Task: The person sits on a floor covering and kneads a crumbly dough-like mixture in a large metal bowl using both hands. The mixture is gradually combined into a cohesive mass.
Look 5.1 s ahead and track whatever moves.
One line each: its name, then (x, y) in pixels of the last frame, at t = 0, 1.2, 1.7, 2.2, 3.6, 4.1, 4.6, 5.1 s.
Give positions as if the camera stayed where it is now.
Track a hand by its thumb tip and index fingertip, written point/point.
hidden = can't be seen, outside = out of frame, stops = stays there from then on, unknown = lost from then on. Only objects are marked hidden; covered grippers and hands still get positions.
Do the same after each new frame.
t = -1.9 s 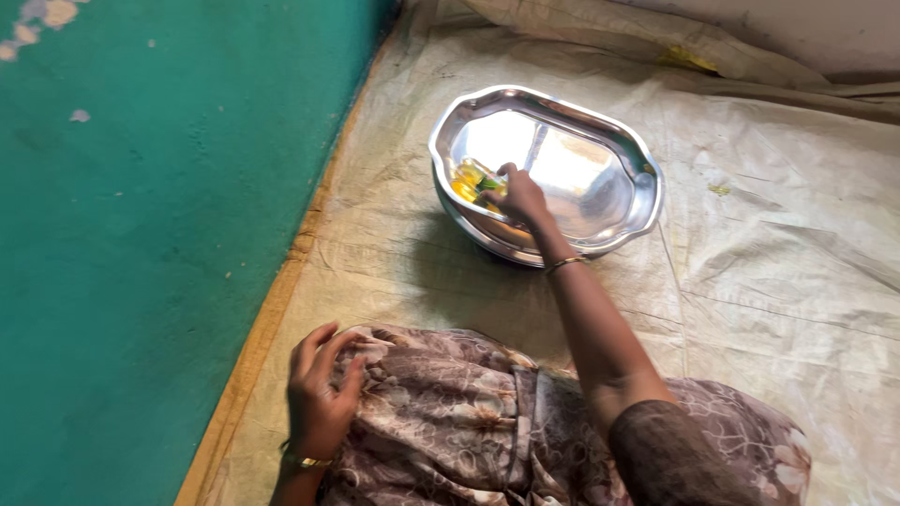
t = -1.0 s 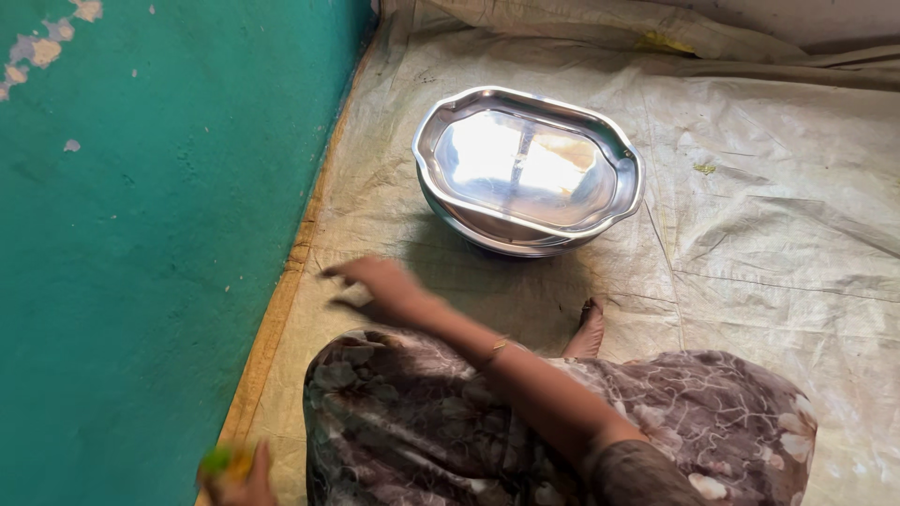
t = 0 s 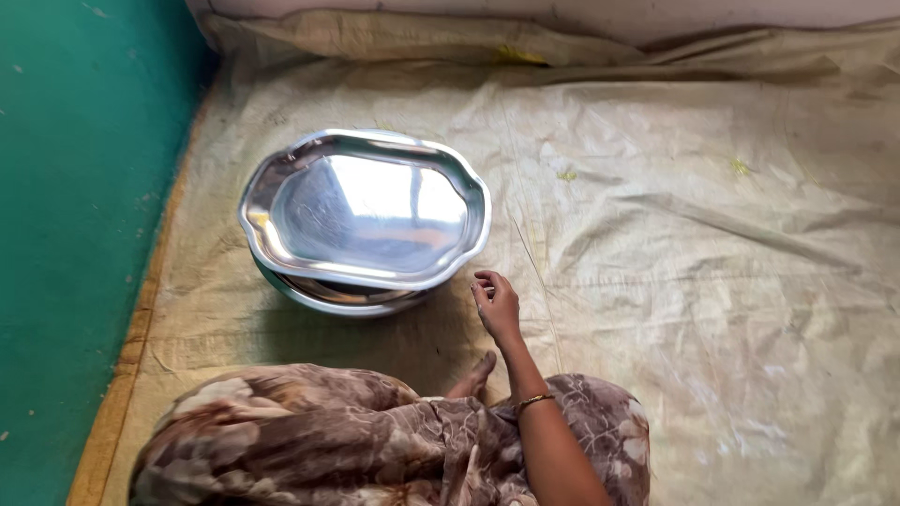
oval steel tray: (366, 207) (366, 207) (366, 207) (366, 207) (541, 175) (548, 229) (538, 226) (538, 226)
round deep steel plate: (345, 292) (345, 292) (345, 292) (345, 292) (345, 292) (345, 292) (353, 213) (355, 214)
left hand: (408, 387)/(398, 382) (444, 427)/(438, 420) (429, 290)/(433, 281) (454, 389)/(458, 389) (309, 283)/(269, 288) (311, 287)/(298, 303) (324, 289)/(293, 290) (319, 284)/(302, 283)
right hand: (477, 291)/(482, 283) (446, 245)/(446, 237) (452, 243)/(454, 233) (472, 261)/(491, 255) (569, 259)/(570, 262) (571, 297)/(570, 297) (471, 240)/(477, 240) (458, 246)/(465, 250)

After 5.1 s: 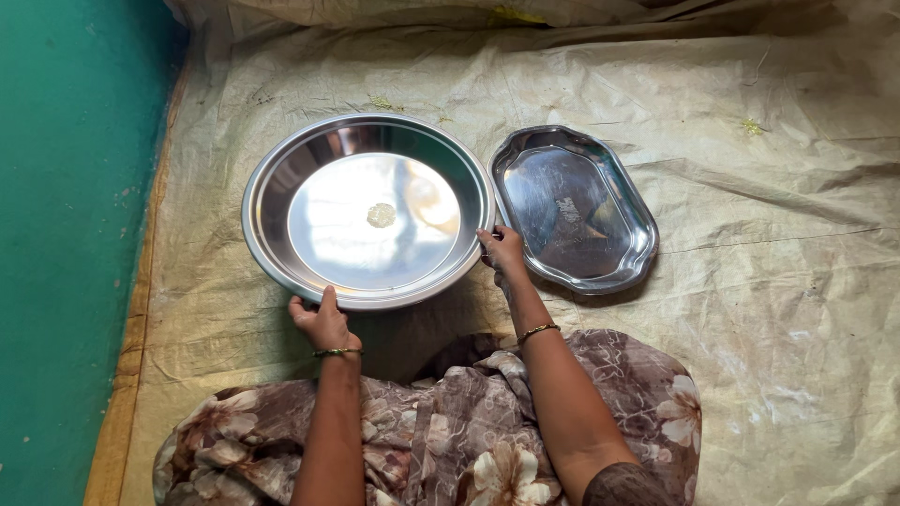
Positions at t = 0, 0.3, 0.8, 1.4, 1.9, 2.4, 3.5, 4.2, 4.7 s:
round deep steel plate: (368, 209) (376, 206) (408, 126) (344, 140) (483, 110) (636, 126) (537, 130) (506, 92) (506, 92)
large steel mixing bowl: (380, 236) (380, 236) (380, 236) (380, 236) (380, 236) (380, 236) (380, 236) (329, 122) (340, 195)
crumbly pale dough: hidden hidden (371, 235) (371, 235) (371, 235) (371, 235) (371, 235) (357, 188) (360, 224)
left hand: (329, 288)/(306, 287) (340, 283)/(304, 278) (327, 252)/(320, 232) (388, 209)/(383, 187) (374, 245)/(373, 243) (365, 264)/(367, 259) (352, 272)/(347, 260) (306, 265)/(273, 266) (295, 299)/(314, 287)
right hand: (479, 231)/(484, 233) (490, 220)/(491, 225) (522, 214)/(523, 212) (484, 230)/(486, 230) (543, 216)/(536, 209) (568, 220)/(526, 207) (557, 180)/(577, 187) (494, 154)/(481, 162) (480, 253)/(467, 253)

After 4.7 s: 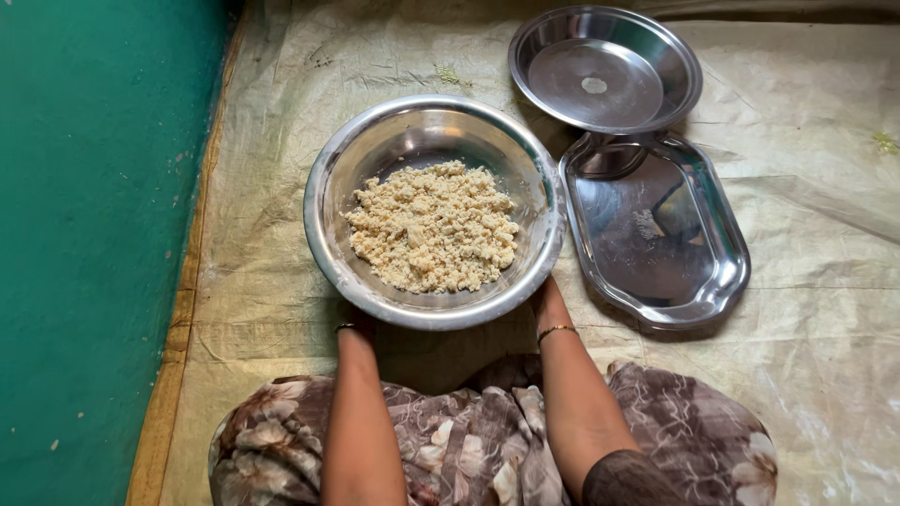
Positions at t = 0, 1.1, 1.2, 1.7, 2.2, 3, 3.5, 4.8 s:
large steel mixing bowl: (435, 212) (474, 268) (471, 268) (460, 233) (453, 242) (449, 240) (440, 241) (458, 254)
crumbly pale dough: (432, 226) (466, 281) (465, 280) (447, 251) (454, 265) (443, 261) (449, 259) (458, 267)
left hand: (341, 279)/(360, 268) (379, 282)/(345, 266) stops
right hand: (539, 254)/(523, 251) (505, 239)/(518, 210) (505, 242)/(519, 212) (447, 219)/(454, 195) (400, 306)/(401, 279) (449, 242)/(447, 213) (387, 294)/(383, 260) (496, 272)/(495, 245)

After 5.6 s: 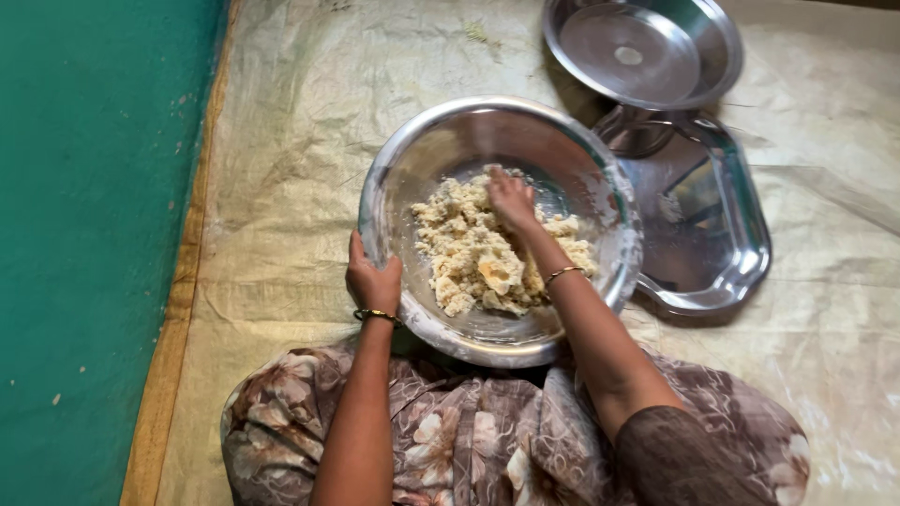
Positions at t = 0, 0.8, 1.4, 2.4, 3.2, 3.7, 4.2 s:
right hand: (486, 183)/(492, 165) (467, 318)/(455, 279) (517, 224)/(514, 217) (509, 291)/(528, 247) (489, 289)/(490, 255) (546, 238)/(529, 231) (456, 280)/(463, 233)

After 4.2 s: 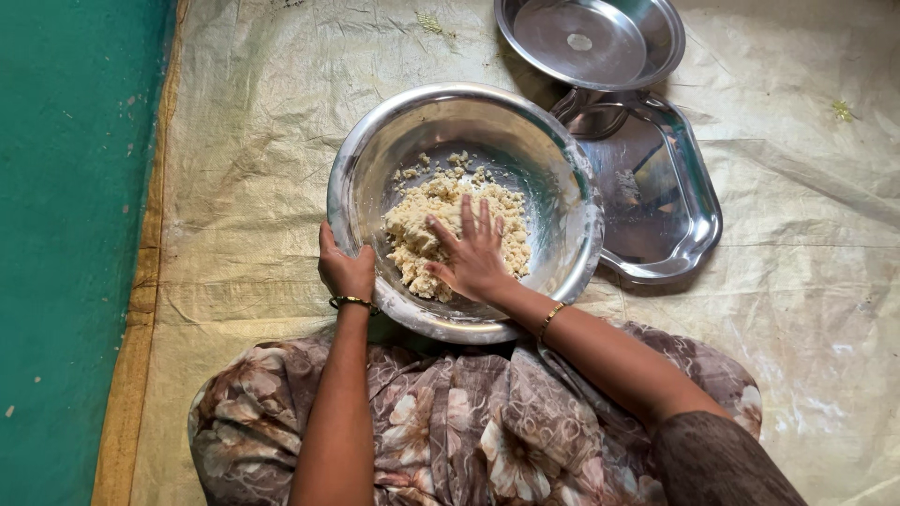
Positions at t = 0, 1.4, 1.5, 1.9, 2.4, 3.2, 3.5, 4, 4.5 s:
right hand: (427, 265)/(431, 218) (505, 300)/(482, 287) (514, 284)/(485, 280) (499, 215)/(499, 205) (438, 287)/(435, 259) (512, 180)/(501, 176) (488, 148)/(493, 147) (371, 222)/(385, 208) (471, 295)/(461, 291)

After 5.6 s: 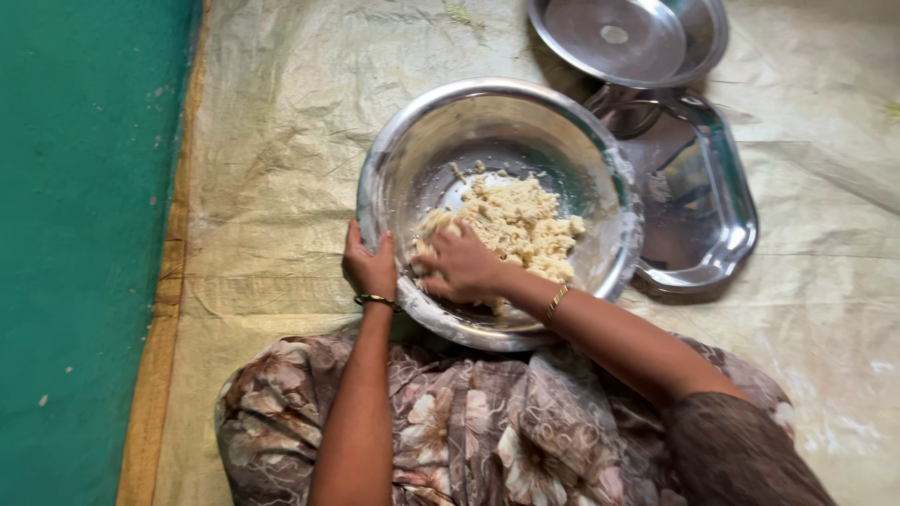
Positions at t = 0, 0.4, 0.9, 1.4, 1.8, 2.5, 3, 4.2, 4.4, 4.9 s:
crumbly pale dough: (499, 235) (499, 237) (493, 237) (488, 242) (484, 237) (472, 229) (473, 230) (471, 230) (471, 233) (478, 237)
right hand: (419, 282)/(411, 256) (513, 312)/(498, 296) (501, 213)/(529, 183) (420, 262)/(426, 232) (478, 196)/(488, 174) (501, 281)/(507, 241) (479, 297)/(467, 262) (436, 188)/(439, 169) (422, 243)/(415, 212) (512, 240)/(514, 206)

